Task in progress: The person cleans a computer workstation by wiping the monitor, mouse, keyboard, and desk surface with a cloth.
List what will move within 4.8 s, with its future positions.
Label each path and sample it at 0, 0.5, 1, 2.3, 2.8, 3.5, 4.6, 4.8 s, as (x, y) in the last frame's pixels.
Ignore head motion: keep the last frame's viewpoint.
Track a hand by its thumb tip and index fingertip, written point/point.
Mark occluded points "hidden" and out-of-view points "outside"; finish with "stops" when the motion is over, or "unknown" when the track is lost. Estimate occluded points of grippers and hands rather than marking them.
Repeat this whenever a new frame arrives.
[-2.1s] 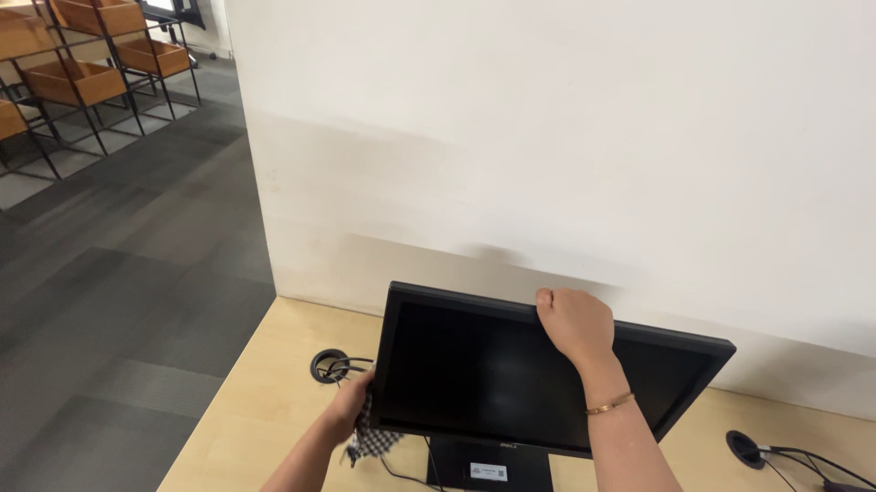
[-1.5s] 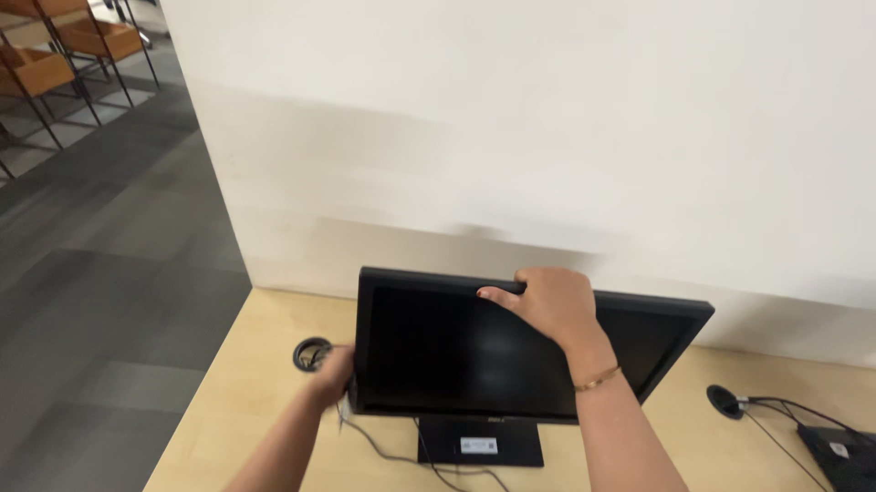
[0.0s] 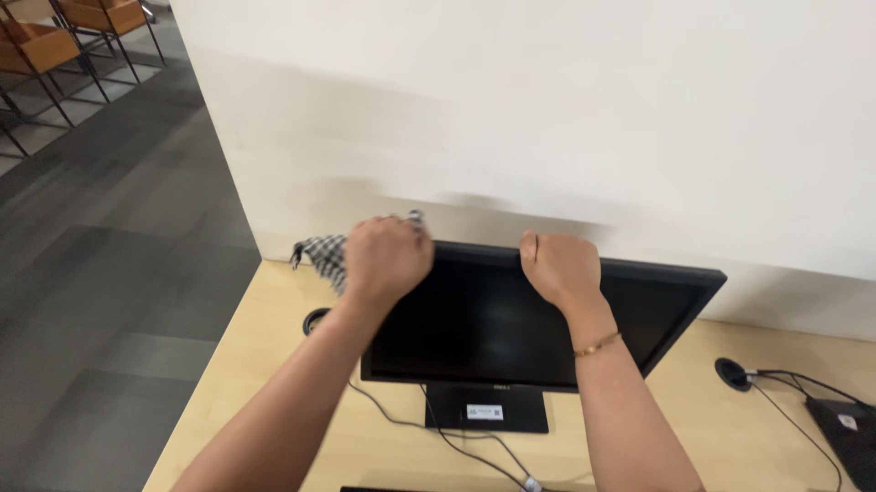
black and white checkered cloth: (342, 253) (415, 248) (327, 262) (426, 244) (362, 234) (358, 263) (438, 222) (533, 231)
left hand: (422, 229)/(406, 243) (498, 237)/(474, 251) (406, 220)/(385, 241) (509, 237)/(485, 250) (389, 206)/(381, 233) (358, 251)/(386, 249) (457, 198)/(445, 225) (522, 186)/(551, 211)
right hand: (530, 233)/(546, 268) (529, 232)/(543, 263) (531, 229)/(546, 263) (528, 233)/(537, 256) (531, 230)/(545, 260) (534, 229)/(549, 260) (536, 232)/(547, 260) (587, 201)/(547, 200)

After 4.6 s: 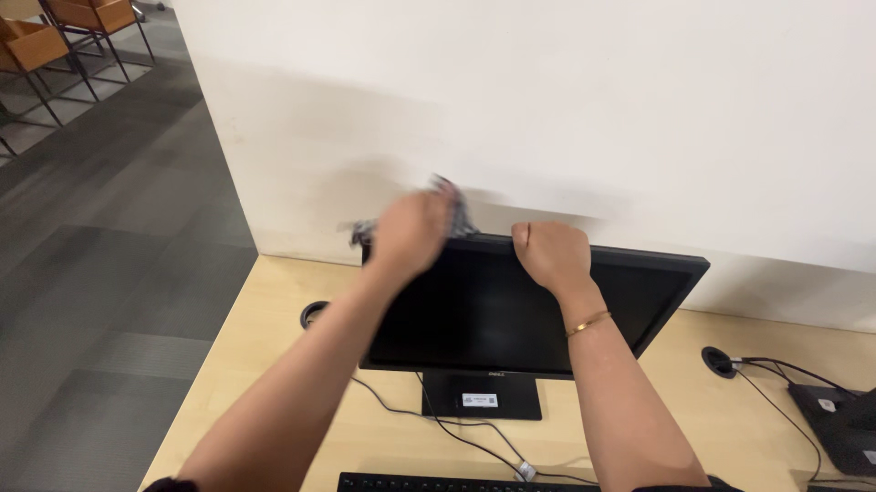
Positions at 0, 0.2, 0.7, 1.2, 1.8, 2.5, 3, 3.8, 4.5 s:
black and white checkered cloth: (431, 216) (522, 222) (567, 249) (507, 253) (575, 261) (441, 245) (620, 265) (656, 339) (574, 296)
left hand: (449, 192)/(438, 219) (511, 179)/(538, 203) (524, 220)/(500, 221) (440, 215)/(435, 219) (428, 214)/(409, 244) (426, 214)/(412, 244) (418, 215)/(403, 247) stops
right hand: (525, 225)/(537, 252) (572, 194)/(535, 193) (616, 217)/(592, 205) (521, 219)/(528, 222) (601, 240)/(603, 253) (455, 222)/(461, 241) (650, 245)/(648, 254) (628, 335)/(654, 338) (541, 294)/(579, 282)

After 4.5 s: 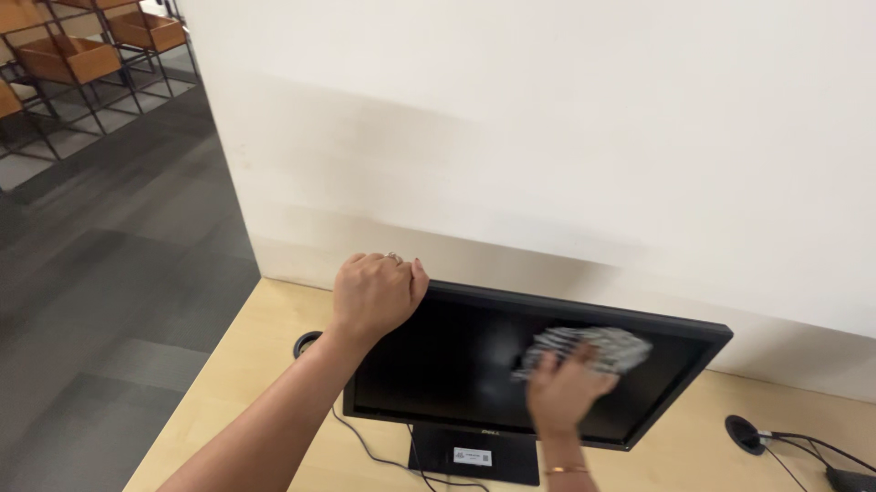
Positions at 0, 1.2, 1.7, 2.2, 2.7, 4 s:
black and white checkered cloth: (586, 351) (627, 350) (562, 310) (593, 294) (495, 298) (720, 323)
right hand: (548, 347)/(592, 334) (576, 335)/(611, 326) (579, 299)/(582, 310) (604, 290)/(605, 316) (507, 289)/(512, 308) (686, 320)/(733, 328)

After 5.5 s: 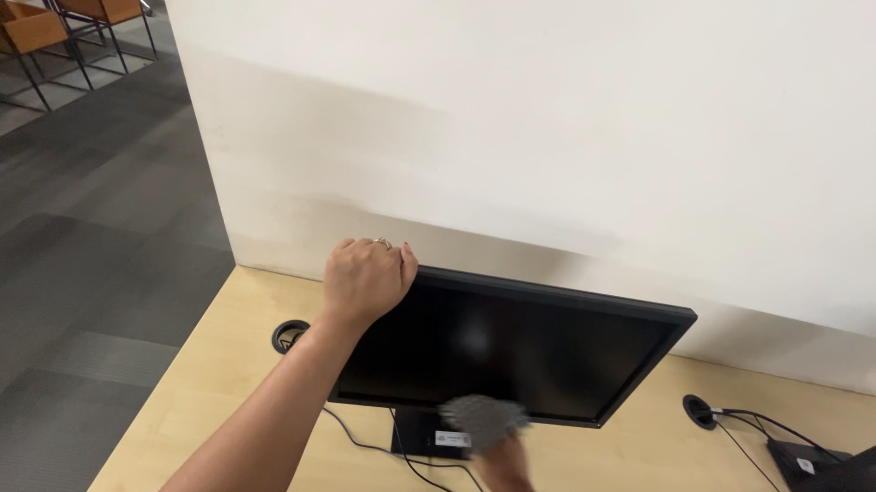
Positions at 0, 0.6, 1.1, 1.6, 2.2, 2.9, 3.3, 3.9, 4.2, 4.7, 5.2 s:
black and white checkered cloth: (483, 417) (556, 438) (521, 438) (351, 446) outside outside (247, 441) (304, 407) outside (319, 412) (236, 479)
left hand: (405, 246)/(387, 276) (411, 247)/(397, 272) (523, 436)/(514, 396) (332, 459)/(340, 433) (274, 461)/(278, 434) outside/(114, 489) outside outside/(121, 491) outside/(132, 485) outside/(130, 475) outside/(233, 445)
right hand: (486, 439)/(483, 426) (575, 440)/(575, 420) (538, 410)/(517, 399) (487, 427)/(483, 415) outside/(291, 456) outside (200, 482)/(214, 439) (263, 426)/(282, 388) outside (276, 427)/(300, 391) (278, 468)/(284, 434)

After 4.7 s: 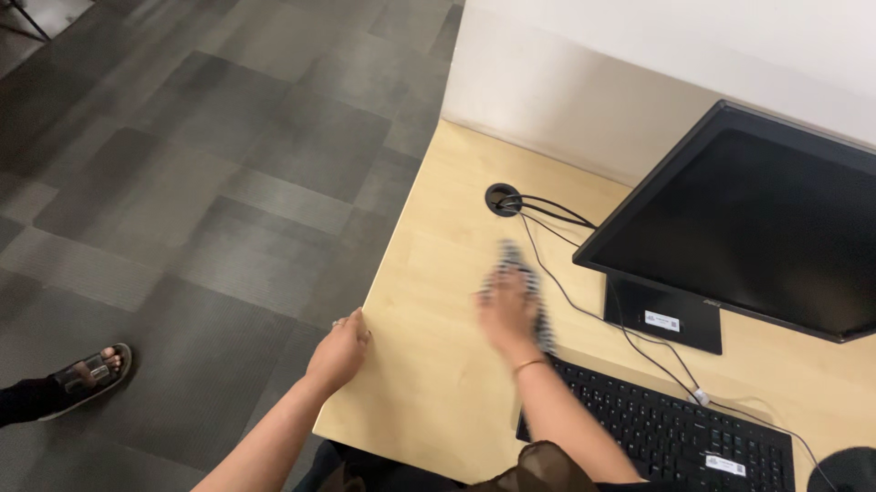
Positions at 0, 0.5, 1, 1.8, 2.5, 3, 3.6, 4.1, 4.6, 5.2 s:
black and white checkered cloth: (517, 294) (463, 333) (449, 300) (491, 305) (573, 334) (451, 293) (484, 285) (588, 349) (457, 276) (527, 319)
left hand: (365, 331)/(356, 310) (466, 347)/(459, 304) (475, 318)/(449, 276) (507, 326)/(496, 286) (591, 349)/(582, 309) (471, 309)/(454, 273) (497, 302)/(488, 270) (600, 360)/(596, 322) (474, 295)/(462, 258) (540, 337)/(538, 303)
right hand: (477, 298)/(497, 272) (512, 332)/(516, 304) (700, 422)/(697, 418) (713, 368)/(704, 357) (752, 375)/(742, 365) (755, 372)/(744, 361) (766, 373)/(755, 363) (757, 373)/(746, 363) (722, 374)/(711, 367) (742, 387)/(730, 379)

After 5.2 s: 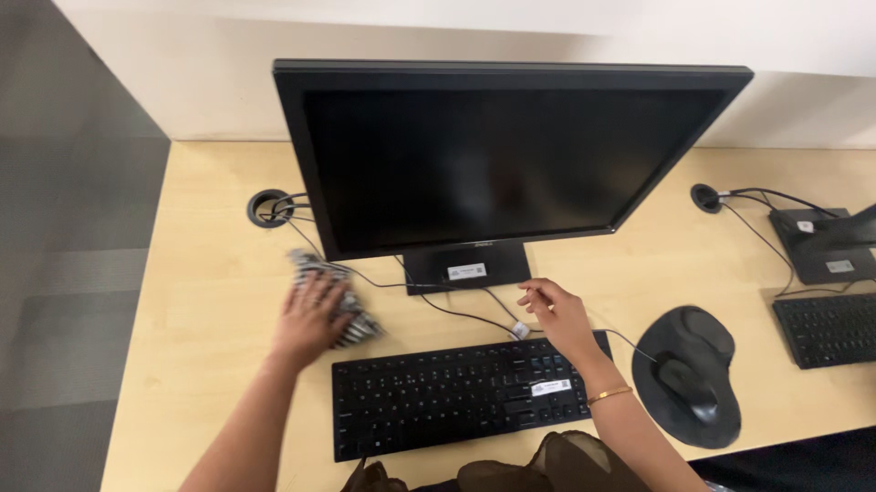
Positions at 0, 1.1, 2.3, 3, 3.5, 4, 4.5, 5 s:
black and white checkered cloth: (333, 301) (315, 314) (347, 149) (314, 265) (346, 249) (315, 316) (289, 319) (536, 365)
left hand: (351, 314)/(342, 279) (236, 319)/(228, 298) (194, 294)/(180, 266) (181, 299)/(168, 273) (170, 299)/(156, 271) (167, 298)/(158, 272) (233, 314)/(230, 288) (323, 339)/(326, 315)
right hand: (528, 293)/(521, 287) (327, 338)/(337, 286) (301, 141)/(344, 133) (285, 290)/(305, 260) (331, 259)/(361, 237) (272, 344)/(306, 305) (298, 356)/(274, 326) (521, 390)/(523, 358)

